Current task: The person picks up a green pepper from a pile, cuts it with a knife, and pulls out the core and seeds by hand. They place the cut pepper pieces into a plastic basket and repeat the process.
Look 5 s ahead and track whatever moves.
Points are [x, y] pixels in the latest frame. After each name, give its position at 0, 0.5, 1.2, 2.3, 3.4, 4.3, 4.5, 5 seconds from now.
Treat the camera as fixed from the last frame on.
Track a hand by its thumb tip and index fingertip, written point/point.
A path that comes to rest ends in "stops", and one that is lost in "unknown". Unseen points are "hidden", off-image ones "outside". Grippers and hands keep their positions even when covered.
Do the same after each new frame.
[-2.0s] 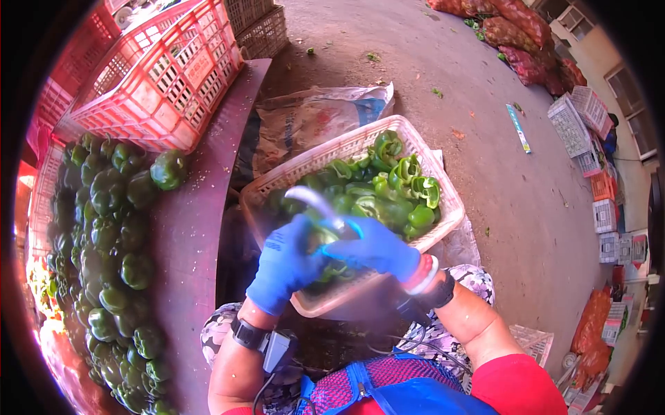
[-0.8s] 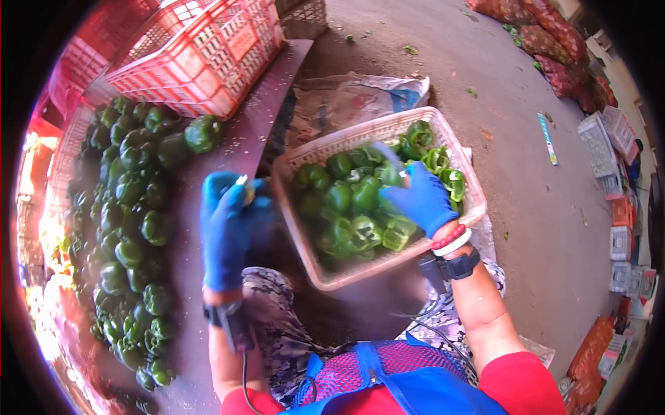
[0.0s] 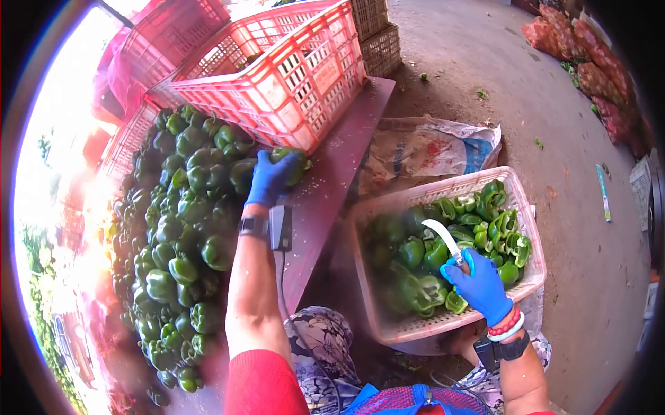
curved knife: [453, 247] [426, 214] [452, 261] [477, 259] [453, 257] [491, 260] [455, 252] [429, 272]
green bell pepper: [289, 164] [368, 219] [405, 247] [435, 279] [437, 270] [434, 295] [398, 230] [429, 257]
left hand: [291, 156]/[277, 152] [373, 241]/[357, 211] [404, 262]/[402, 230] [428, 297]/[429, 250] [431, 282]/[427, 254] [396, 249]/[400, 239] [406, 239]/[406, 221] [424, 270]/[419, 261]
right hand: [444, 269]/[459, 271] [406, 242]/[406, 219] [433, 269]/[452, 249] [448, 294]/[439, 252] [442, 286]/[446, 243] [466, 309]/[441, 267] [440, 284]/[442, 262] [431, 274]/[443, 257]

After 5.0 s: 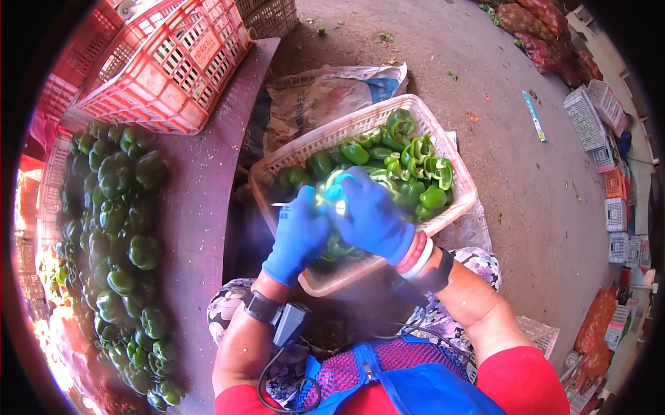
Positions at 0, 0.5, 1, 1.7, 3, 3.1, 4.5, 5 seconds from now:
curved knife: [324, 206] [348, 198] [336, 210] [334, 229] [349, 172] [339, 196] [299, 192] [336, 189]
green bell pepper: [328, 194] [328, 179] [317, 182] [317, 175] [194, 366] outside hidden hidden
green bell pepper: [144, 252] [144, 252] [144, 252] [144, 252] [144, 252] [144, 252] [234, 198] [311, 185]
left hand: [327, 208]/[320, 201] [324, 187]/[332, 189] [319, 183]/[333, 174] [321, 181]/[328, 173] [211, 376]/[206, 366] outside [238, 210]/[234, 184] [319, 203]/[295, 188]
right hand: [328, 209]/[335, 187] [343, 201]/[340, 185] [326, 208]/[325, 199] [326, 224]/[327, 216] [347, 200]/[352, 193] [340, 220]/[346, 209] [304, 214]/[300, 176] [345, 205]/[350, 154]

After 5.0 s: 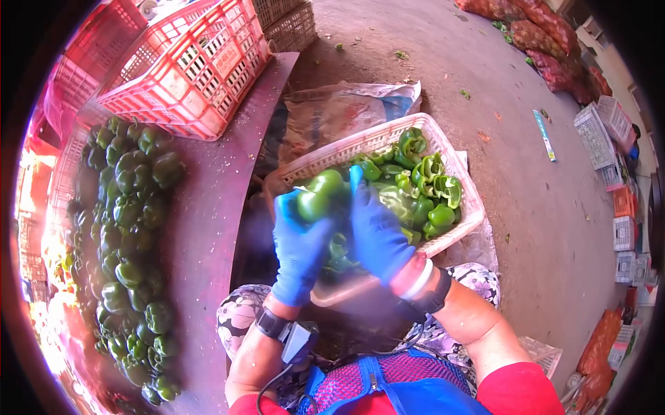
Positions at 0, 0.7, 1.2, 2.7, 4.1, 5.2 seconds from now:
curved knife: [347, 202] [361, 195] [383, 195] [383, 179] [369, 185] [352, 185]
green bell pepper: [323, 196] [330, 226] [341, 220] [355, 214] [335, 196] [327, 197]
left hand: [330, 214]/[308, 198] [327, 254]/[329, 210] [335, 230]/[338, 203] [354, 237]/[348, 186] [336, 198]/[336, 186] [334, 200]/[323, 198]
right hand: [355, 218]/[361, 169] [340, 248]/[332, 220] [357, 232]/[343, 213] [370, 199]/[354, 212] [344, 219]/[348, 188] [346, 210]/[353, 192]

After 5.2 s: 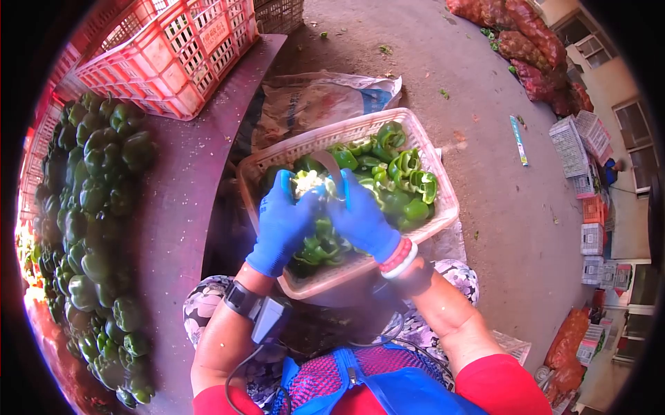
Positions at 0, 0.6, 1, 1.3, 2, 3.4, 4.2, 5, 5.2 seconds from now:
curved knife: [336, 174] [342, 175] [359, 173] [364, 166] [312, 215] [319, 202] [341, 219] [381, 152] [395, 157]
green bell pepper: [310, 186] [326, 198] [239, 187] [200, 401] hidden hidden hidden hidden hidden
green bell pepper: [97, 266] [97, 266] [97, 266] [97, 266] [151, 229] [295, 189] [310, 219] [323, 217] [304, 201]
left hand: [317, 189]/[305, 187] [334, 209]/[324, 202] [247, 191]/[230, 187] [194, 391]/[179, 393] [130, 230]/[140, 210] [279, 189]/[294, 181] [307, 228]/[313, 202] [317, 246]/[309, 228] [308, 221]/[308, 193]
right hand: [329, 200]/[336, 181] [329, 204]/[337, 190] [357, 199]/[363, 182] [355, 191]/[351, 190] [291, 225]/[279, 206] [324, 206]/[325, 173] [315, 259]/[301, 187] [377, 170]/[354, 168] [373, 168]/[371, 167]

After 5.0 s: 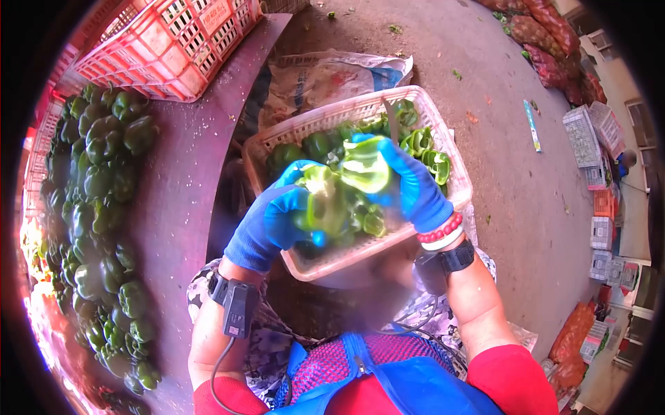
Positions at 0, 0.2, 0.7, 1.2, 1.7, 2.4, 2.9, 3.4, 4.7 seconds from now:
curved knife: [393, 127] [407, 133] [350, 168] [365, 171] [360, 164] [350, 163] [338, 156] [342, 173] [334, 184]
green bell pepper: [330, 195] [311, 178] [327, 184] [339, 190] [326, 199] [330, 189] [324, 183] [324, 204] hidden
green bell pepper: [134, 299] [134, 299] [134, 299] [134, 299] [134, 299] [134, 299] [134, 299] [134, 299] [160, 263]
left hand: [324, 225]/[316, 206] [315, 199]/[314, 169] [337, 195]/[320, 171] [340, 196]/[324, 182] [305, 157]/[294, 157] [348, 205]/[339, 196] [343, 206]/[330, 189] [341, 214]/[331, 211] [153, 269]/[145, 262]
right hand: [388, 145]/[364, 144] [384, 145]/[382, 144] [350, 191]/[352, 173] [342, 201]/[348, 152] [344, 199]/[334, 154] [336, 192]/[341, 186] [331, 189]/[329, 183] [323, 200]/[328, 188] [318, 204]/[309, 205]

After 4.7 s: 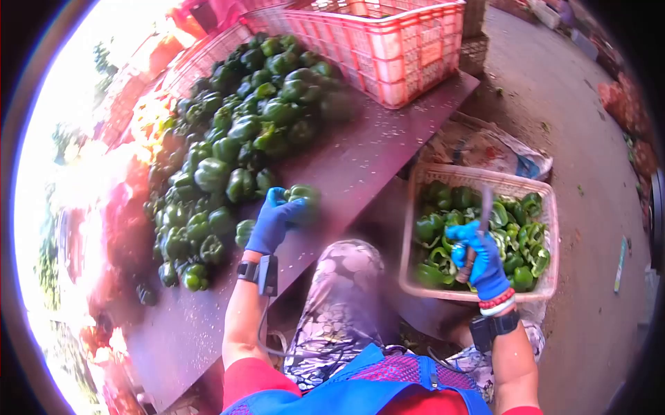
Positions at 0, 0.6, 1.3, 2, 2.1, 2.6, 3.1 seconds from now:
curved knife: [483, 223] [488, 202] [471, 218] [501, 221] [513, 210] [516, 208] [486, 217]
green bell pepper: [302, 204] [453, 214] [455, 208] [447, 193] [458, 212] [468, 216] [421, 170]
left hand: [302, 203]/[295, 194] [460, 238]/[445, 196] [462, 223]/[443, 198] [453, 199]/[436, 185] [462, 220]/[449, 202] [459, 217]/[468, 199] [425, 163]/[431, 158]
right hand: [467, 231]/[458, 230] [466, 226]/[471, 198] [467, 236]/[497, 198] [473, 236]/[485, 213] [487, 230]/[492, 204] [491, 224]/[477, 219] [475, 235]/[474, 220]

